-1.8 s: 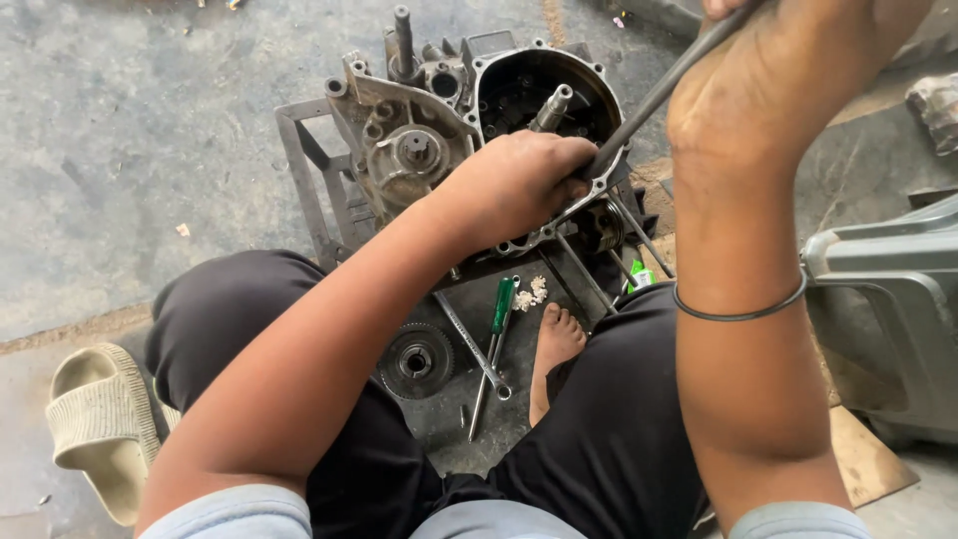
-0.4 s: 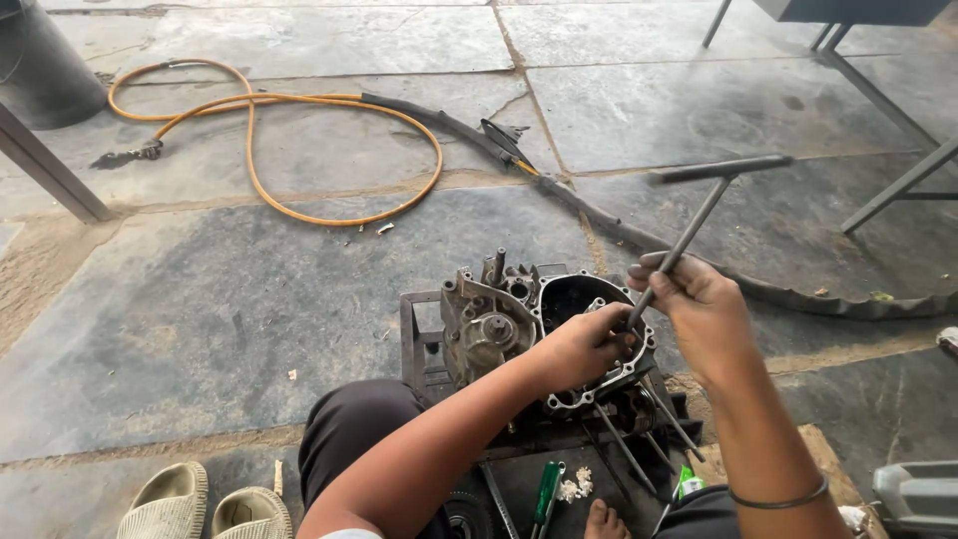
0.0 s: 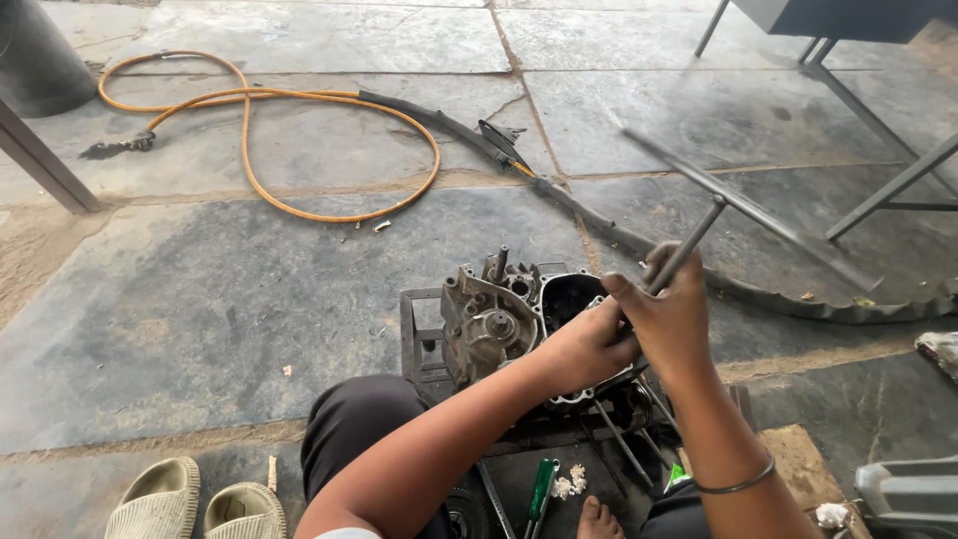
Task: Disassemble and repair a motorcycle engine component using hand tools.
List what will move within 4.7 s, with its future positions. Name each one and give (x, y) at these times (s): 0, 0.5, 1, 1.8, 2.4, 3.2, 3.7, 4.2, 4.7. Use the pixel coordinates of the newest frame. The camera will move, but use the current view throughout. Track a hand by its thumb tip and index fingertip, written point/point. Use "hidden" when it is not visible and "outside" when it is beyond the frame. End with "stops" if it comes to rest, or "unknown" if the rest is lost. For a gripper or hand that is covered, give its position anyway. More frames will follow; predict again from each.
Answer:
metal T-handle socket wrench: (687, 247) (672, 250) (659, 256) (668, 268) (666, 321) (638, 275) (663, 303) (668, 293) (660, 288)
left hand: (645, 346)/(642, 303) (654, 354)/(639, 300) (654, 354)/(643, 297) (660, 379)/(644, 306) (651, 364)/(655, 319) (635, 322)/(638, 286) (655, 342)/(659, 297) (647, 342)/(659, 294) (646, 338)/(656, 296)
right hand: (605, 279)/(654, 269) (648, 281)/(646, 271) (651, 271)/(642, 246) (681, 261)/(679, 220) (671, 314)/(645, 232) (698, 261)/(770, 267) (703, 263)/(690, 246) (688, 277)/(742, 272) (691, 274)/(743, 260)

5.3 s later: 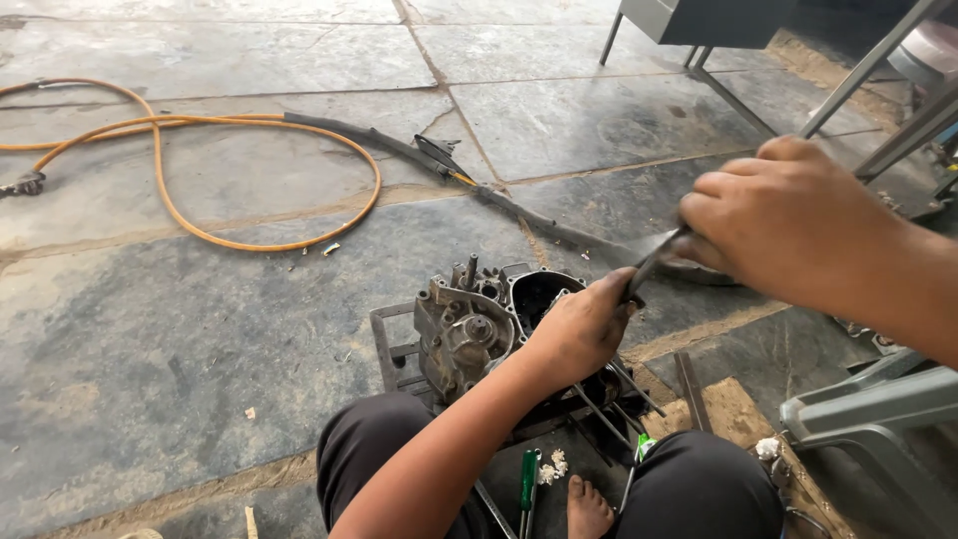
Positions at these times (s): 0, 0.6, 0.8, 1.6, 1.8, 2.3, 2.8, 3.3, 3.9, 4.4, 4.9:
metal T-handle socket wrench: (648, 265) (645, 268) (640, 266) (642, 271) (639, 269) (628, 266) (626, 254) (644, 262) (635, 274) stops
left hand: (631, 314)/(634, 274) (623, 312)/(631, 270) (622, 313)/(628, 273) (627, 320)/(633, 277) (623, 317)/(629, 275) (612, 313)/(622, 268) (615, 311)/(616, 266) (617, 311)/(620, 272) (627, 313)/(625, 275) (611, 327)/(619, 269) (616, 326)/(623, 276)
right hand: (668, 254)/(688, 217) (670, 229)/(673, 215) (666, 212)/(698, 231) (675, 267)/(649, 219) (656, 226)/(710, 253) (650, 245)/(716, 273) (681, 224)/(725, 226) (683, 206)/(709, 201) (708, 204)/(687, 175) (660, 206)/(697, 202) (655, 219)/(695, 239)

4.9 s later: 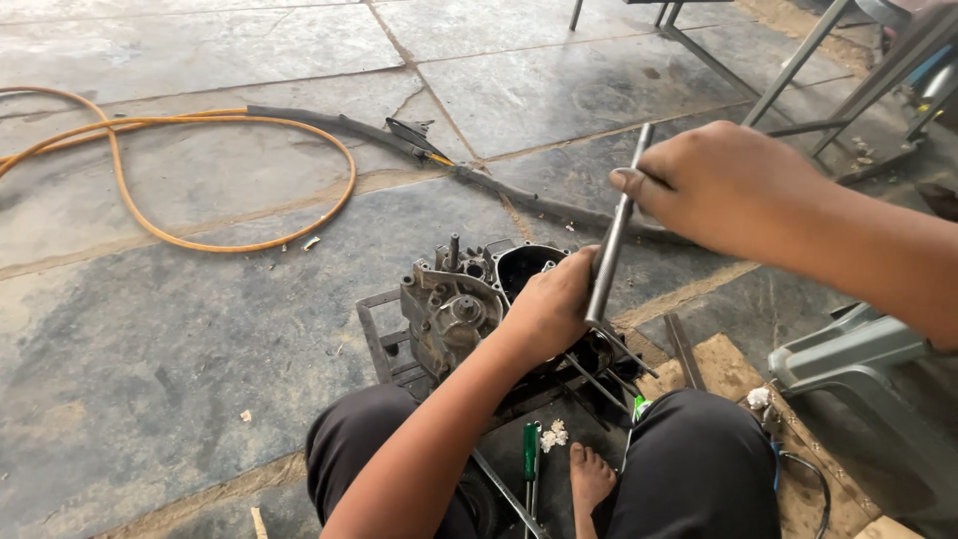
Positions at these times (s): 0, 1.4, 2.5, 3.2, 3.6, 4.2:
left hand: (599, 301)/(603, 251) (597, 292)/(596, 261) (589, 308)/(582, 286) (585, 311)/(579, 289) (585, 312)/(577, 290) (595, 302)/(586, 291)
right hand: (630, 190)/(672, 208) (656, 210)/(595, 188) (641, 209)/(575, 236) (632, 218)/(561, 252) (631, 217)/(558, 251) (648, 210)/(663, 128)

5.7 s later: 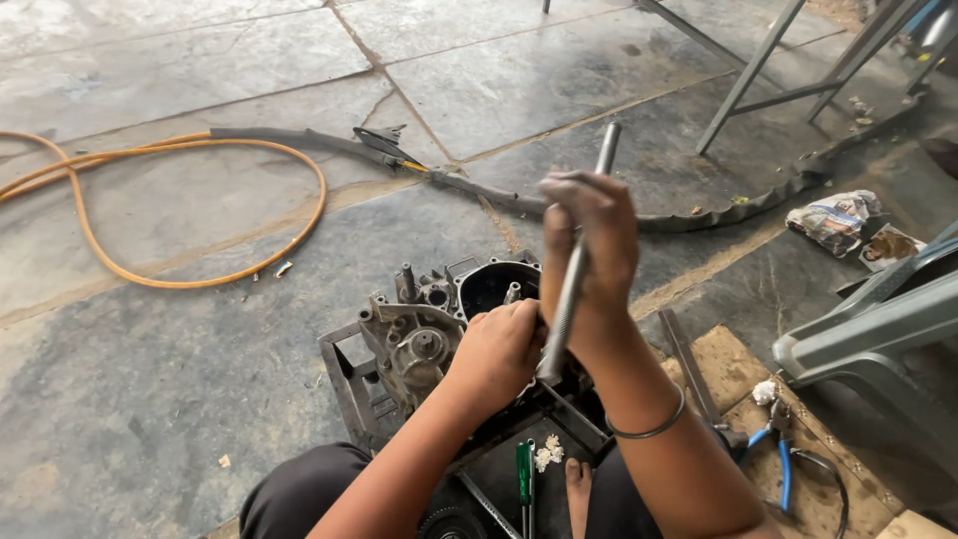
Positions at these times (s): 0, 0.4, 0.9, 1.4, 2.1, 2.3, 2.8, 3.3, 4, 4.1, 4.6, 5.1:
metal T-handle socket wrench: (573, 280) (575, 275) (582, 252) (583, 250) (589, 246) (587, 250) (593, 251) stops
right hand: (541, 209)/(534, 194) (614, 181)/(589, 164) (641, 180)/(587, 163) (637, 181)/(591, 160) (644, 178)/(598, 158) (646, 181)/(599, 159) (658, 183)/(607, 161) (661, 181)/(611, 160) (665, 180)/(612, 160) (666, 180)/(613, 160) (661, 181)/(608, 160) (656, 180)/(603, 162)

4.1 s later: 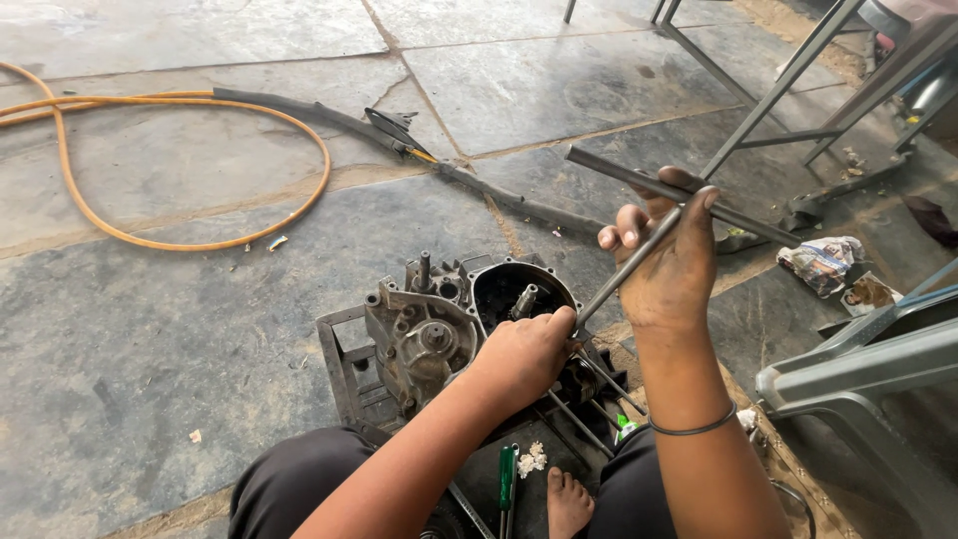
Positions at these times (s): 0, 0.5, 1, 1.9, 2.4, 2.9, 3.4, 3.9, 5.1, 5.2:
right hand: (721, 200)/(666, 174) (716, 200)/(660, 174) (711, 199)/(653, 175) (706, 199)/(645, 178) (706, 199)/(644, 178) (708, 199)/(647, 178) (706, 200)/(645, 180) stops

